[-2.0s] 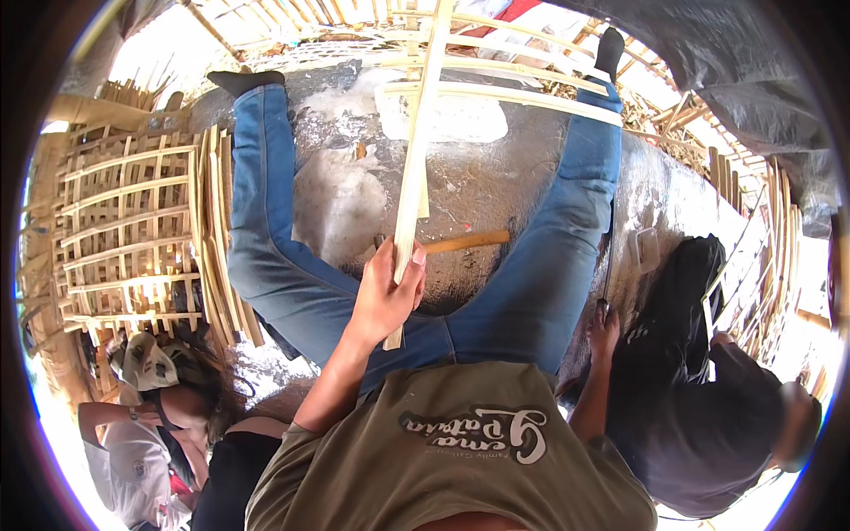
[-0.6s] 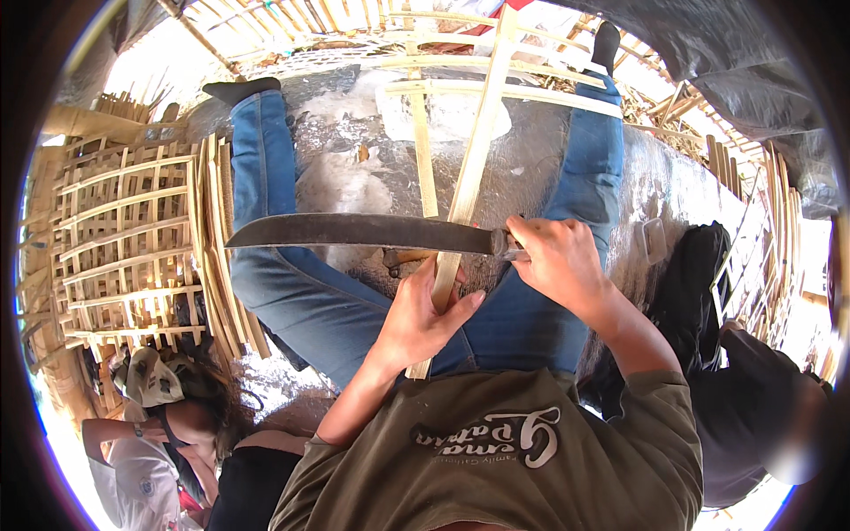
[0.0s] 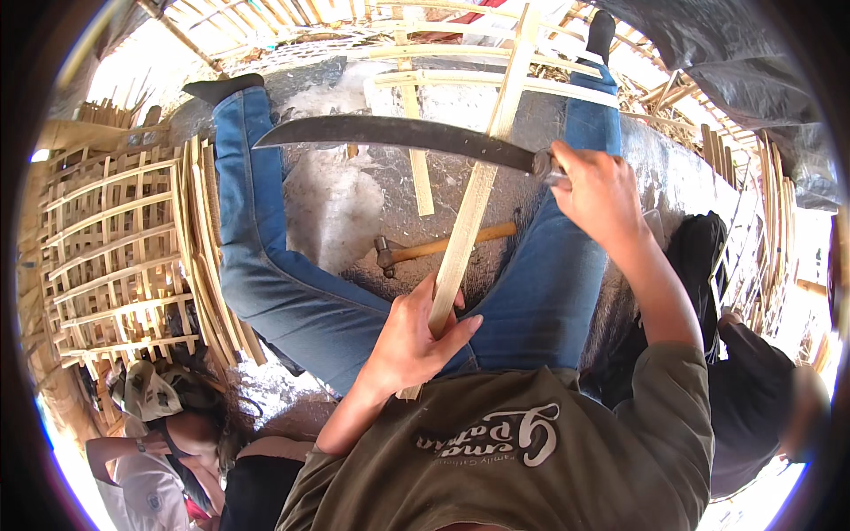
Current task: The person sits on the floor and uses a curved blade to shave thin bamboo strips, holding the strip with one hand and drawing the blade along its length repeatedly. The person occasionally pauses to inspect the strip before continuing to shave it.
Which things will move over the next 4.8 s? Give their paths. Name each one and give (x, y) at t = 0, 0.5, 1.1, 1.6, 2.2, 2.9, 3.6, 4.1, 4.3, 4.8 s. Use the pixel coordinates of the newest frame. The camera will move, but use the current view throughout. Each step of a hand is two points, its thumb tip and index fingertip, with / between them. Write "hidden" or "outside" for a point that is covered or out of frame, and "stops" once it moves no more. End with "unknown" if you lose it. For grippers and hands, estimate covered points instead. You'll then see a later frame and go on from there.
long flat bamboo strip: (473, 206) (470, 218) (357, 140) (391, 141) (417, 152) (431, 194) (377, 178) (386, 146) (396, 162) (398, 153)
curved dark machete: (425, 135) (468, 102) (304, 172) (345, 188) outside (447, 25) (459, 15) (343, 197) (357, 159) (362, 78)
left hand: (476, 320)/(455, 305) (469, 317)/(450, 313) (370, 239)/(372, 246) (381, 258)/(389, 263) (394, 272)/(394, 267) (402, 305)/(410, 312) (381, 266)/(395, 276) (387, 259)/(398, 263) (394, 269)/(405, 273) (392, 276)/(399, 283)
right hand: (557, 179)/(556, 157) (547, 156)/(558, 140) (425, 180)/(416, 144) (477, 162)/(454, 135) (547, 46)/(551, 17) (547, 58)/(536, 30) (518, 78)/(536, 68) (481, 196)/(458, 161) (501, 158)/(477, 131) (510, 88)/(489, 60)

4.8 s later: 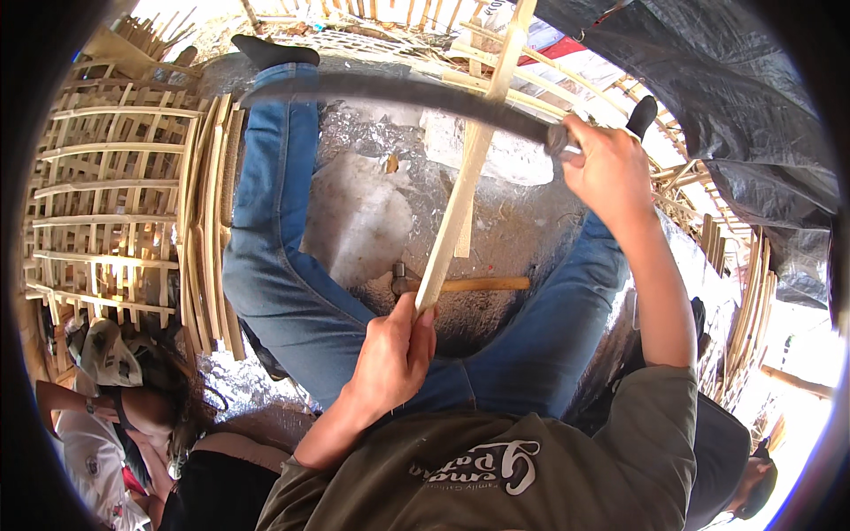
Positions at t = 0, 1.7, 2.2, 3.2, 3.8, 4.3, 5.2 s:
long flat bamboo strip: (464, 192) (483, 234) (478, 241) (480, 214) (482, 205) (482, 219) (466, 202)
curved dark machete: (432, 97) (475, 108) (435, 206) (377, 271) (386, 251) (441, 113) (391, 159)
left hand: (428, 314)/(431, 322) (429, 349)/(433, 353) (434, 339)/(437, 343) (442, 309)/(450, 302) (449, 292)/(457, 297) (463, 298)/(467, 308) (452, 278)/(453, 288)
right hand: (578, 161)/(567, 128) (597, 184)/(595, 154) (565, 220)/(557, 197) (517, 287)/(507, 261) (541, 252)/(530, 219) (582, 184)/(572, 151) (547, 184)/(535, 162)

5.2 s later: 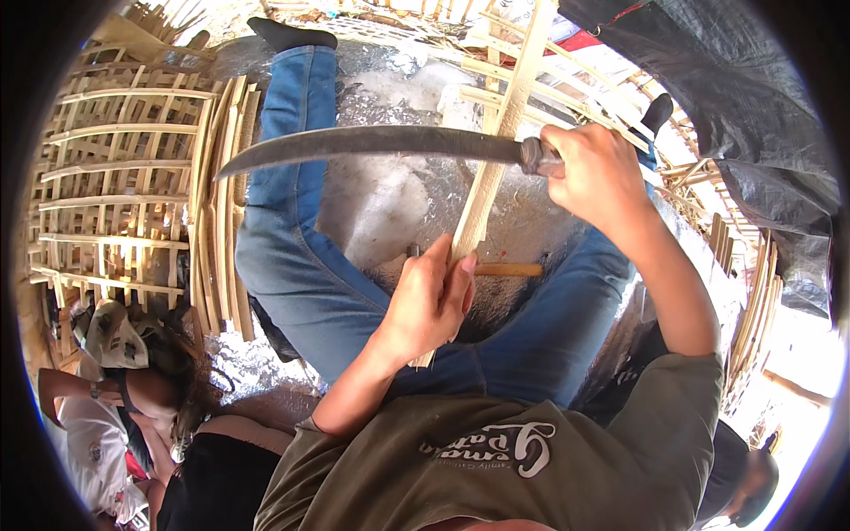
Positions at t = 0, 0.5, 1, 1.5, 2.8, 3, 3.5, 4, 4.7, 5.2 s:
long flat bamboo strip: (486, 183) (471, 167) (491, 178) (503, 189) (467, 178) (465, 191) (442, 194) (482, 230) (484, 250) (498, 259)
curved dark machete: (412, 139) (411, 94) (455, 64) (609, 40) (386, 184) (362, 211) (346, 216) (390, 160) (481, 67) (538, 28)
left hand: (471, 258)/(470, 268) (456, 251)/(452, 266) (462, 271)/(459, 280) (450, 296)/(450, 294) (459, 276)/(454, 250) (461, 288)/(453, 252) (451, 297)/(433, 251) (472, 332)/(462, 299) (467, 366)/(464, 331) (471, 387)/(464, 352)
right hand: (565, 170)/(554, 148) (565, 111)/(558, 93) (591, 121)/(581, 99) (649, 85)/(645, 64) (523, 238)/(513, 216) (510, 253)/(497, 226) (502, 233)/(497, 217) (550, 204)/(545, 189) (595, 155)/(593, 142) (609, 128)/(610, 114)

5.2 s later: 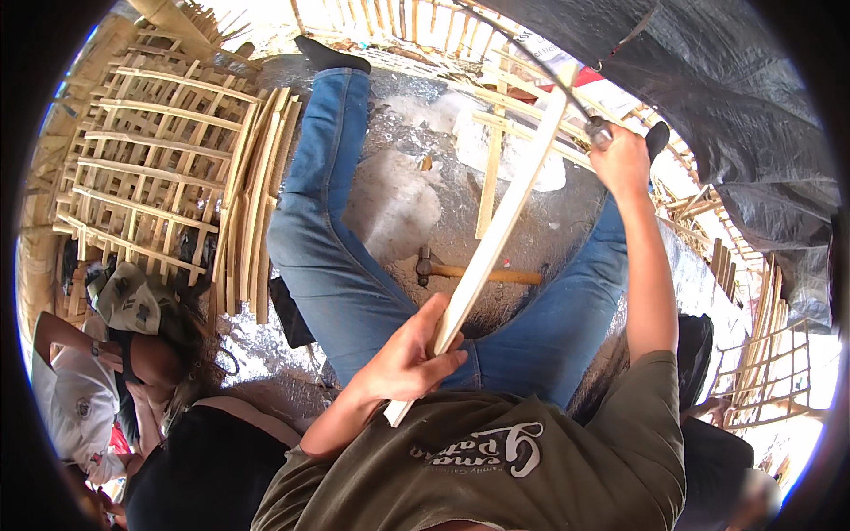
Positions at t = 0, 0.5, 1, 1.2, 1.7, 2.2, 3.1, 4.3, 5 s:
long flat bamboo strip: (494, 242) (491, 244) (486, 233) (482, 209) (449, 227) (454, 211) (473, 202) (479, 211) (483, 208)
curved dark machete: (534, 61) (523, 66) (577, 56) (589, 62) (530, 99) (366, 244) (394, 231) (503, 81) (424, 154)
left hand: (467, 357)/(462, 324) (460, 356)/(458, 325) (455, 346)/(453, 310) (451, 327)/(451, 302) (448, 294)/(454, 287) (459, 303)/(451, 286) (456, 282)/(455, 272) (451, 310)/(459, 292) (458, 301)/(455, 276)
right hand: (595, 143)/(596, 132) (593, 147)/(594, 138) (601, 135)/(609, 136) (595, 139)/(601, 139) (557, 181)/(561, 179) (495, 284)/(489, 272) (526, 242)/(524, 229) (596, 163)/(595, 147) (558, 214)/(556, 193)

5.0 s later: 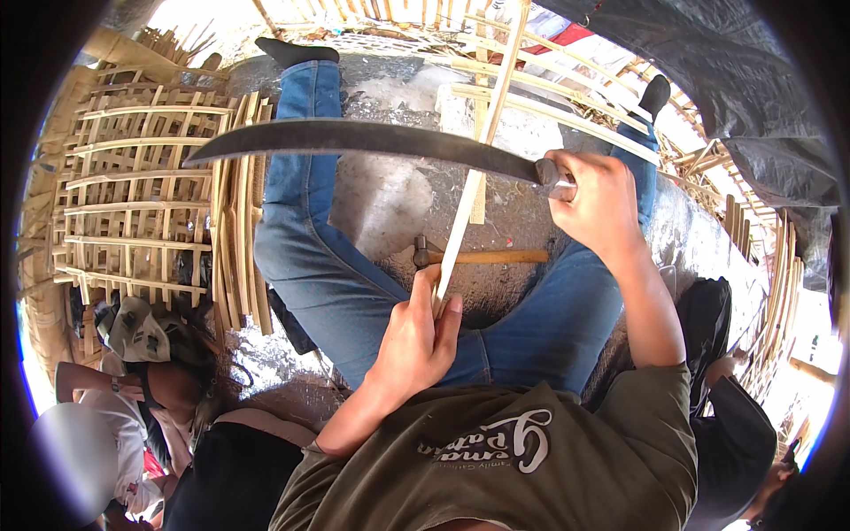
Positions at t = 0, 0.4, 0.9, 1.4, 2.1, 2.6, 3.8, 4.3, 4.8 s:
long flat bamboo strip: (470, 192) (484, 175) (492, 178) (490, 177) (480, 183) (472, 192) (490, 200) (505, 229) (500, 217)
curved dark machete: (398, 141) (380, 205) (394, 164) (397, 173) (393, 226) (403, 160) (499, 48) (524, 51) (458, 126)
left hand: (453, 299)/(447, 272) (461, 295)/(443, 265) (467, 299)/(446, 270) (476, 298)/(454, 275) (469, 296)/(448, 272) (465, 298)/(446, 276) (471, 316)/(451, 294) (474, 335)/(464, 316) (467, 334)/(456, 315)
right hand: (557, 189)/(552, 165) (539, 219)/(531, 188) (558, 206)/(546, 179) (546, 205)/(543, 185) (539, 220)/(527, 200) (564, 173)/(554, 151) (598, 143)/(598, 127) (607, 139)/(611, 133) (597, 168)/(588, 145)

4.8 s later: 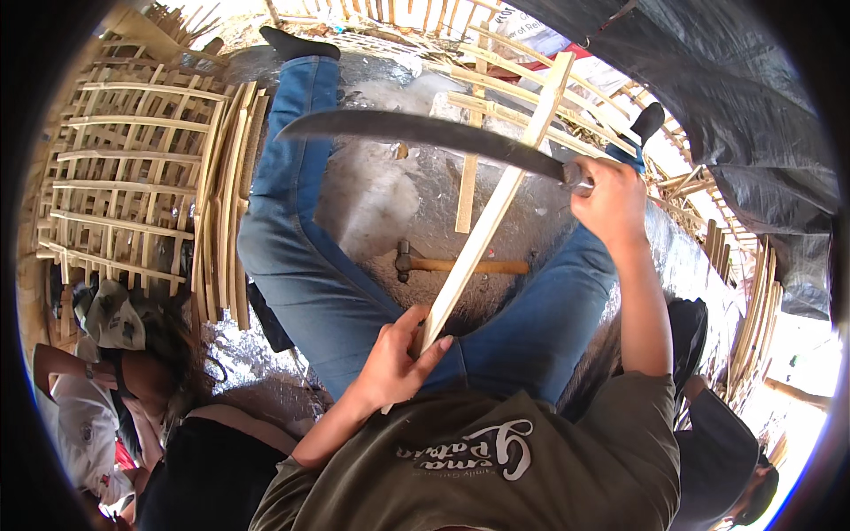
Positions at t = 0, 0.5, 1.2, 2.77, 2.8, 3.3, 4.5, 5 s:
long flat bamboo strip: (486, 228) (462, 212) (472, 207) (490, 250) (492, 253) (488, 234) (501, 247) (484, 234)
curved dark machete: (452, 135) (414, 182) (384, 232) (486, 112) (492, 108) (482, 110) (597, 87) (569, 169)
left hand: (448, 341)/(437, 322) (445, 317)/(420, 286) (451, 316)/(431, 285) (452, 352)/(440, 319) (452, 352)/(440, 319) (450, 344)/(436, 311) (452, 349)/(443, 326) (450, 339)/(441, 321)
right hand: (584, 187)/(577, 164) (545, 229)/(534, 206) (524, 247)/(519, 228) (594, 190)/(592, 186) (593, 191)/(592, 187) (593, 194)/(587, 174) (620, 170)/(627, 168) (592, 223)/(591, 205)

